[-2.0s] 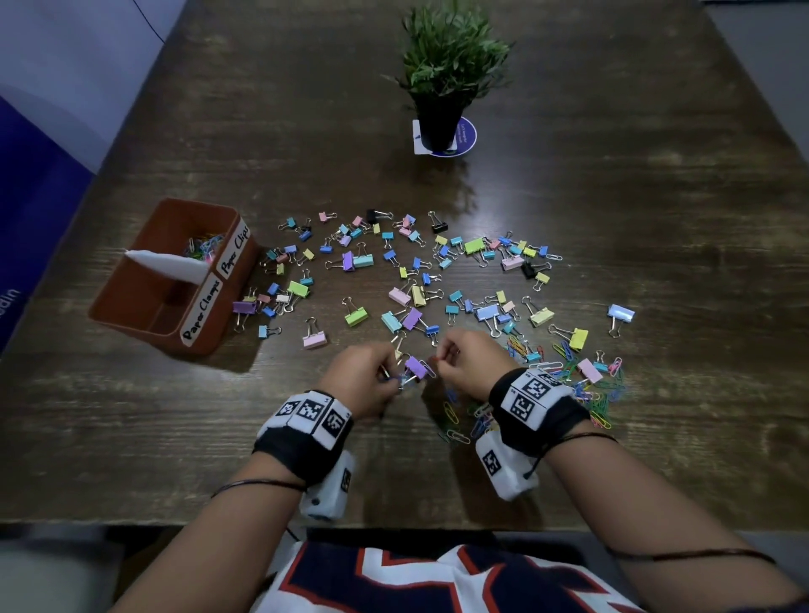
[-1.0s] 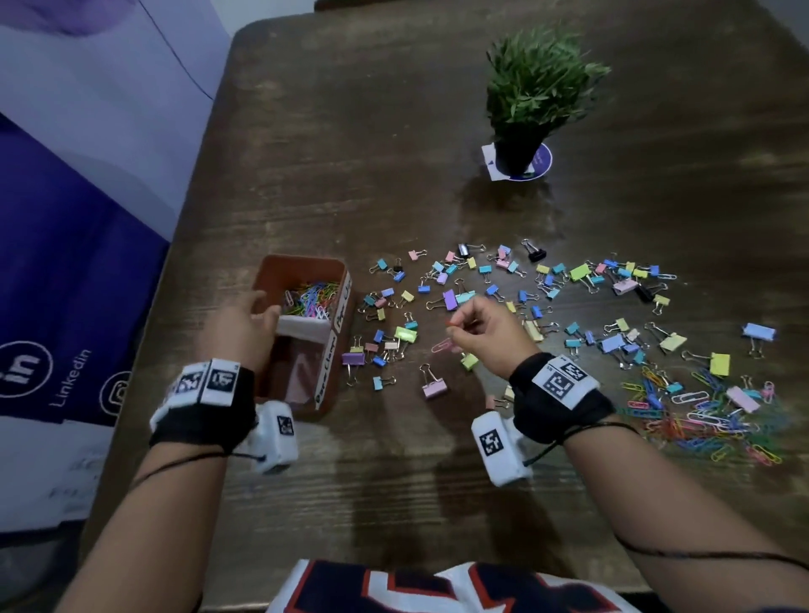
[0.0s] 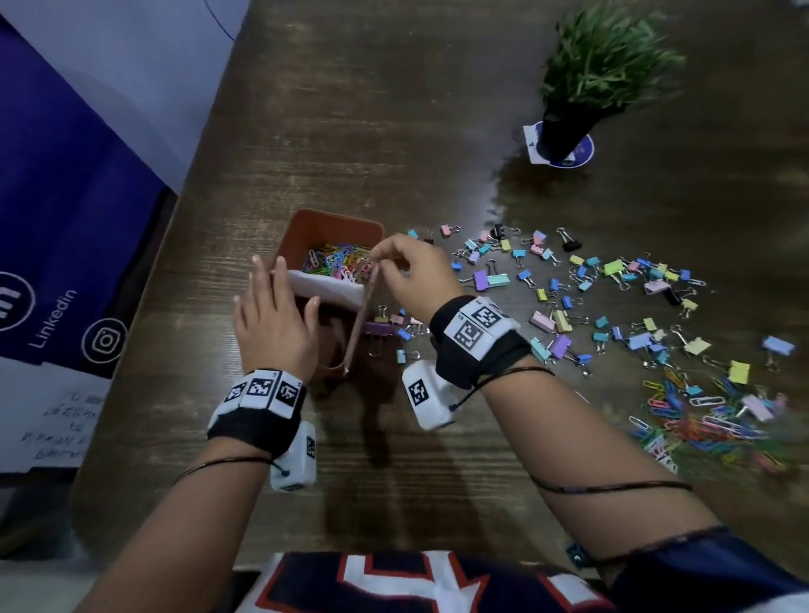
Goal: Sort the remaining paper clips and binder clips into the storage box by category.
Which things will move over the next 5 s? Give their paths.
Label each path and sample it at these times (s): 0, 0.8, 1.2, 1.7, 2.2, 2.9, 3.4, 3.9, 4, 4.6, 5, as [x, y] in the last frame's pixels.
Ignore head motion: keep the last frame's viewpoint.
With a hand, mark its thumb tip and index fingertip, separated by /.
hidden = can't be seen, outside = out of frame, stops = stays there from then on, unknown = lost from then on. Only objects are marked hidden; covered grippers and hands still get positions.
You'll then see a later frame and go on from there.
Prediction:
yellow paper clip: hidden hidden hidden [608, 446] [604, 433] [521, 354] [352, 256] hidden hidden hidden hidden
pale paper clip: hidden hidden hidden [649, 420] [640, 422] [609, 381] [530, 340] [397, 290] [363, 273] hidden hidden
left hand: [310, 298]/[274, 261] [616, 446]/[610, 431] [617, 450]/[607, 441] [607, 446]/[588, 425] [600, 436]/[586, 426] [517, 360]/[511, 359] [349, 264]/[328, 237] [283, 297]/[252, 272] [283, 300]/[251, 274] [286, 297]/[254, 267] [464, 334]/[462, 308]
right hand: [387, 262]/[370, 263] [640, 421]/[642, 417] [644, 420]/[647, 423] [651, 411]/[653, 409] [641, 419]/[642, 419] [619, 379]/[614, 379] [532, 339]/[532, 337] [404, 295]/[400, 293] [373, 278]/[368, 275] [396, 245]/[379, 245] [526, 331]/[520, 325]

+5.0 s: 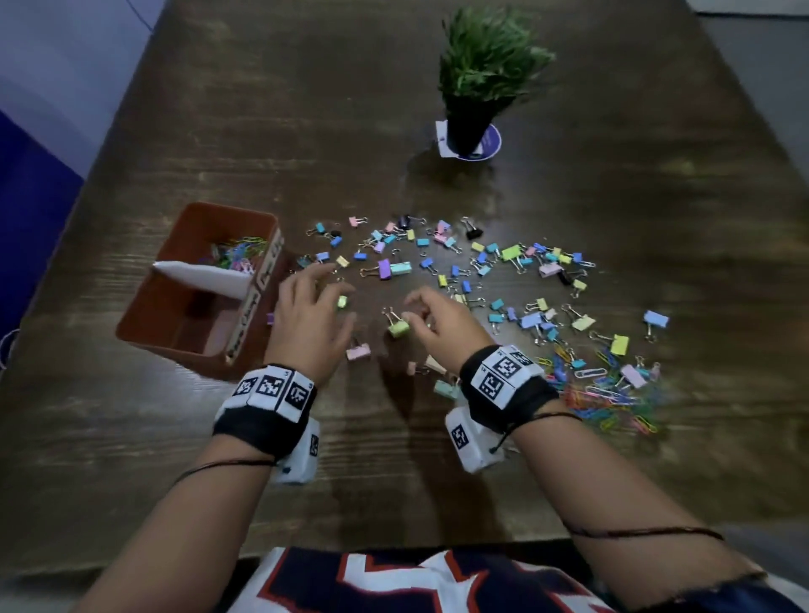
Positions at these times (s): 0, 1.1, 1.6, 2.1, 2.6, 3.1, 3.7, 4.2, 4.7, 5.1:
bluish-white paper clip: hidden hidden hidden [497, 412] [485, 385] hidden hidden hidden hidden hidden
green paper clip: hidden hidden hidden hidden hidden [434, 324] [377, 299] [233, 243] hidden hidden
left hand: [349, 318]/[347, 294] [512, 414]/[509, 408] [499, 411]/[497, 404] [496, 411]/[494, 405] [478, 392]/[477, 386] [325, 285]/[323, 286] [208, 236]/[184, 231] [189, 269]/[159, 247] [194, 271]/[165, 248] [329, 288]/[317, 265]
right hand: [406, 313]/[405, 307] [531, 380]/[532, 386] [526, 432]/[523, 422] [515, 438]/[505, 421] [505, 417]/[501, 409] [434, 327]/[437, 329] [377, 300]/[379, 303] [236, 242]/[235, 244] [259, 234]/[244, 229] [373, 290]/[363, 288]

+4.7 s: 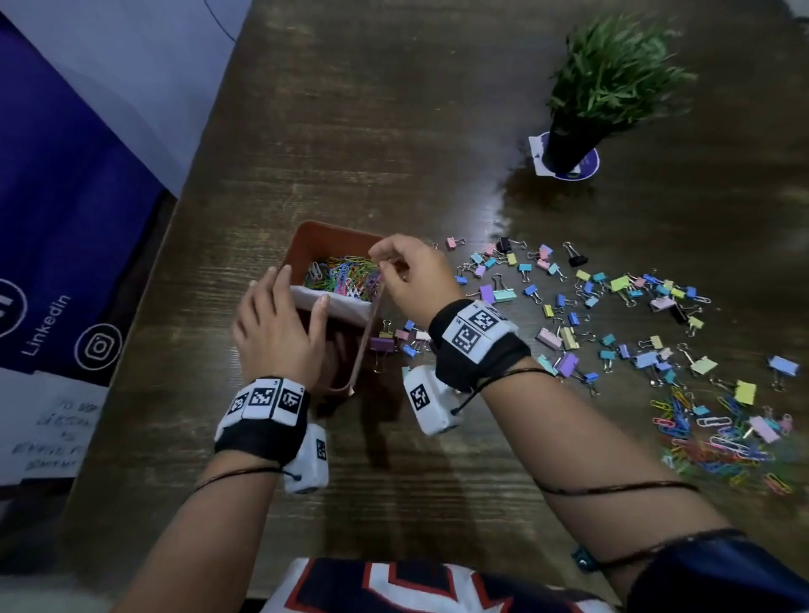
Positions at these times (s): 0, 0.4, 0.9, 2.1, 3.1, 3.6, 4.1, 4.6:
light blue paper clip: hidden hidden hidden [642, 449] [540, 334] [345, 252] hidden hidden
large pink paper clip: hidden hidden hidden [662, 454] [594, 348] [506, 331] [440, 310] hidden
left hand: [320, 298]/[284, 270] [460, 323]/[440, 296] [629, 405]/[619, 399] [640, 451]/[636, 445] [528, 345]/[528, 350] [340, 262]/[331, 262] [288, 306]/[261, 277] [296, 316]/[263, 282]
right hand: [387, 262]/[371, 256] [500, 326]/[488, 322] [663, 394]/[655, 392] [677, 458]/[665, 446] [602, 355]/[620, 357] [513, 338]/[528, 342] [450, 319]/[460, 320] [354, 273]/[348, 255]

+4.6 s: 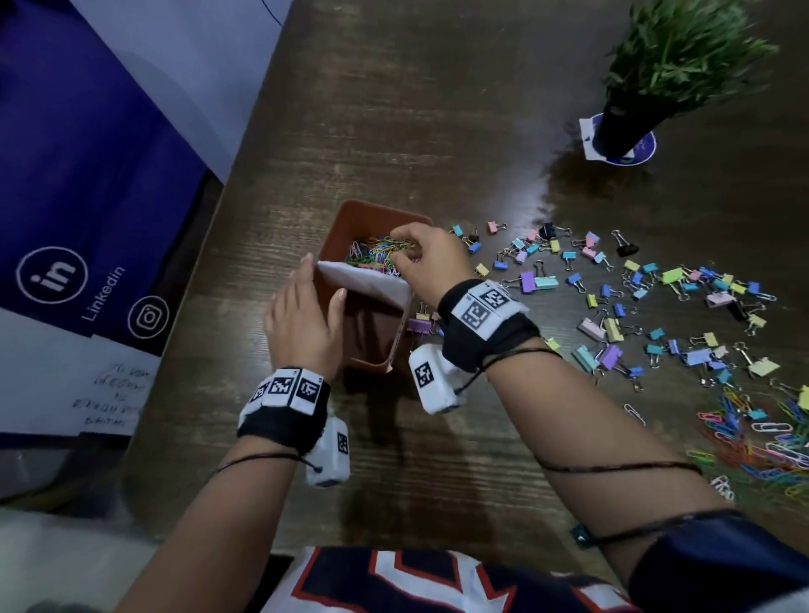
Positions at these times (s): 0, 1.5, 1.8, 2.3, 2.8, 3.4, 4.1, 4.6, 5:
dark green paper clip: hidden hidden hidden [758, 412] [776, 397] [655, 323] [550, 299] [412, 211] hidden
left hand: [337, 291]/[307, 257] [697, 479]/[687, 469] [673, 485]/[674, 473] [711, 450]/[709, 436] [703, 439]/[690, 428] [532, 321]/[531, 320] [357, 260]/[339, 240] [359, 284]/[336, 252] [366, 282]/[338, 251]
right hand: [395, 251]/[390, 234] [719, 437]/[715, 425] [728, 426]/[730, 421] [766, 412]/[773, 417] [783, 397]/[786, 402] [657, 331]/[670, 335] [551, 301]/[558, 302] [409, 221]/[414, 218] [438, 237]/[422, 227]

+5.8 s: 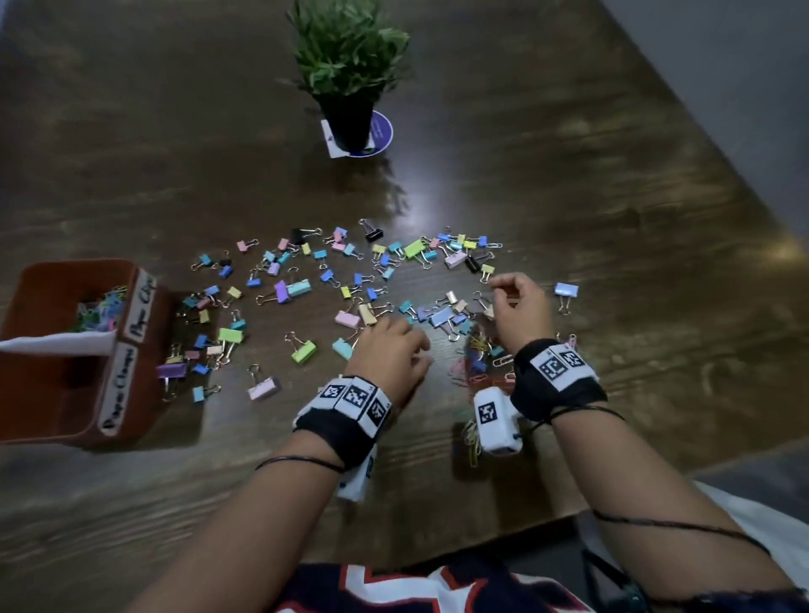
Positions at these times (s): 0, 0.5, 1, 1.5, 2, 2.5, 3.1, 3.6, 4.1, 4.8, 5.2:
white paper clip: [494, 245] [495, 245] [493, 253] [472, 306] [448, 369] [442, 357] [293, 314] [183, 324] hidden hidden hidden
pale pink paper clip: hidden hidden hidden hidden [400, 390] [353, 341] [74, 296] hidden hidden hidden hidden
left hand: [431, 351]/[428, 342] [465, 360]/[454, 355] [444, 357]/[444, 355] [423, 383]/[422, 376] [404, 385]/[397, 381] [350, 347]/[347, 350] [70, 290]/[63, 300] [35, 359]/outside [39, 366]/outside [257, 351]/[258, 329] [446, 404]/[434, 387]
right hand: [499, 291]/[488, 286] [498, 253]/[496, 240] [495, 253]/[499, 258] [475, 290]/[475, 283] [456, 368]/[450, 366] [442, 359]/[443, 360] [297, 318]/[295, 314] [188, 327]/[179, 327] [90, 304]/[99, 315] [340, 350]/[328, 349] [478, 376]/[466, 375]

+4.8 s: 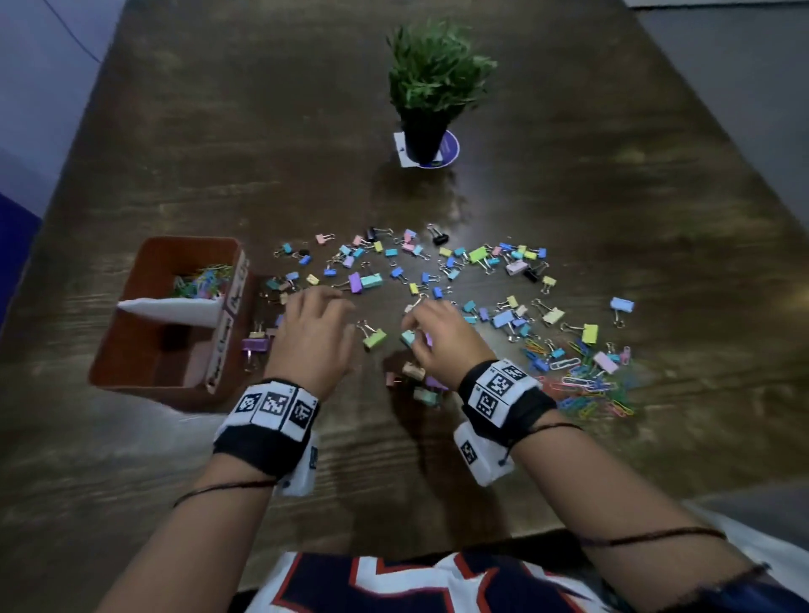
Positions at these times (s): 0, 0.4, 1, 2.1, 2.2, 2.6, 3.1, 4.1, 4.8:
small red paper clip: hidden hidden [520, 370] [394, 335] [334, 300] hidden hidden hidden hidden
red paper clips: hidden hidden [541, 387] [472, 317] [444, 311] [380, 318] [236, 271] hidden hidden
left hand: [348, 330]/[348, 311] [511, 399]/[497, 383] [521, 400]/[522, 398] [392, 318]/[397, 311] [330, 297]/[336, 292] [208, 273]/[201, 267] [143, 299]/[106, 280] [162, 299]/[129, 273] [503, 388]/[488, 372]
right hand: [419, 337]/[408, 335] [540, 375]/[528, 374] [549, 390]/[549, 386] [471, 328]/[477, 323] [442, 325]/[452, 319] [378, 326]/[385, 320] [246, 282]/[247, 276] [258, 261]/[241, 262] [525, 366]/[524, 362]

